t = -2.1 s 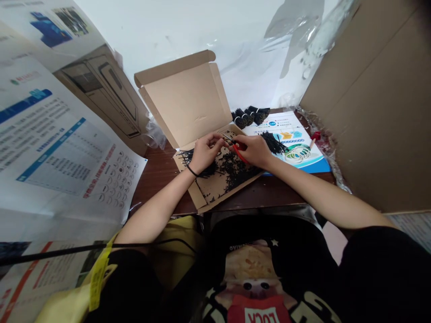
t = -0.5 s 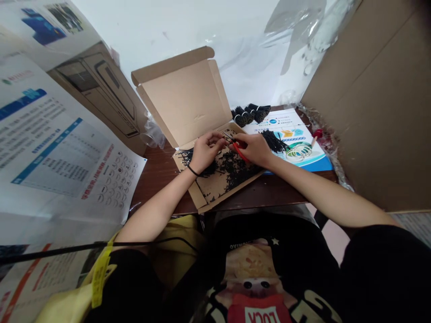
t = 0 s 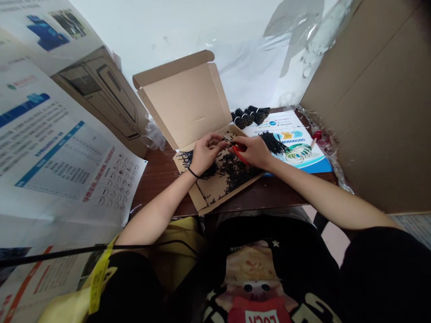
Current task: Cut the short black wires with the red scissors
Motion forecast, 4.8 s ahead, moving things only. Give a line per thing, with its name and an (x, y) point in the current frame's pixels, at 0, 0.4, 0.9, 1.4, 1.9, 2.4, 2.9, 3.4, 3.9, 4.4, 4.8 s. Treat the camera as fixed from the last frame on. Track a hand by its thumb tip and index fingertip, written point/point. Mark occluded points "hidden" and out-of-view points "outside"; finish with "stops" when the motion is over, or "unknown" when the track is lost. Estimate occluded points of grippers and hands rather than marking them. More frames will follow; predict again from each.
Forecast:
red-handled scissors: (236, 151) (237, 150) (238, 151) (239, 150) (239, 149) (239, 149) (239, 149) (240, 150) (240, 150) (242, 147) (241, 141)

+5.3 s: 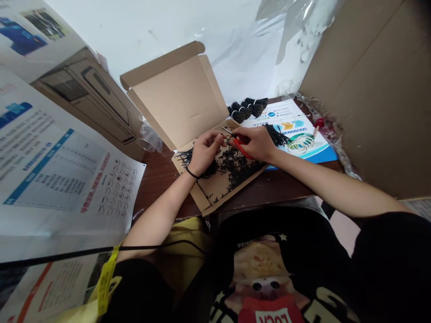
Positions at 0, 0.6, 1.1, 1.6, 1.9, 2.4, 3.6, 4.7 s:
red-handled scissors: (237, 143) (238, 144) (241, 137) (268, 118) (265, 122) (257, 128) (244, 136) (240, 142)
short black wire: (224, 134) (225, 136) (227, 135) (272, 126) hidden hidden hidden hidden
short black wire: hidden hidden hidden hidden hidden (209, 143) (225, 133) (225, 135)
left hand: (225, 135)/(226, 139) (227, 136)/(227, 141) (226, 136)/(229, 138) (227, 138)/(231, 137) (222, 138)/(225, 139) (205, 146)/(210, 145) (226, 130)/(227, 137) (228, 135)/(231, 140)
right hand: (231, 143)/(229, 137) (233, 142)/(234, 138) (227, 139)/(224, 133) (265, 120)/(260, 115) (264, 124)/(263, 117) (251, 138)/(248, 124) (235, 140)/(234, 131) (231, 146)/(233, 140)

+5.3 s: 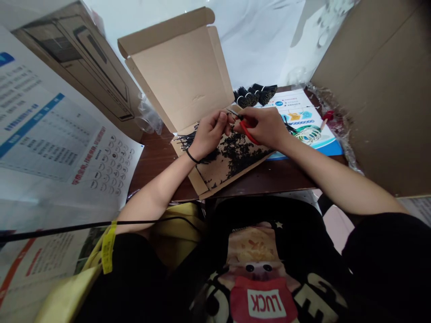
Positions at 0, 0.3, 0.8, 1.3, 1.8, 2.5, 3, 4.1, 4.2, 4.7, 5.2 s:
red-handled scissors: (244, 125) (244, 120) (243, 113) (240, 126) (241, 126) (242, 121) (241, 126) stops
left hand: (228, 112)/(233, 123) (228, 111)/(229, 119) (229, 113)/(228, 121) (229, 112)/(229, 121) (228, 112)/(230, 122) (230, 113)/(233, 121) (227, 113)/(230, 122) (228, 116)/(230, 125) (229, 116)/(231, 124) (227, 114)/(229, 115) (227, 114)/(228, 118)
right hand: (236, 127)/(237, 122) (239, 125)/(236, 112) (242, 117)/(237, 103) (236, 128)/(232, 116) (236, 127)/(230, 116) (237, 124)/(235, 116) stops

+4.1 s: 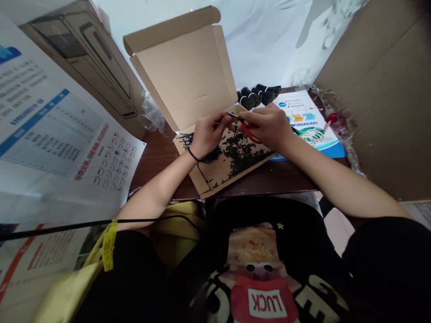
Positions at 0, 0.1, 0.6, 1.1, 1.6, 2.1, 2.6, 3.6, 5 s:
left hand: (232, 116)/(233, 125) (232, 115)/(234, 124) (231, 113)/(233, 114) (231, 113)/(232, 117) (233, 114)/(233, 121) (231, 111)/(233, 118) (231, 112)/(233, 121) (233, 115)/(231, 118) (234, 115)/(233, 121)

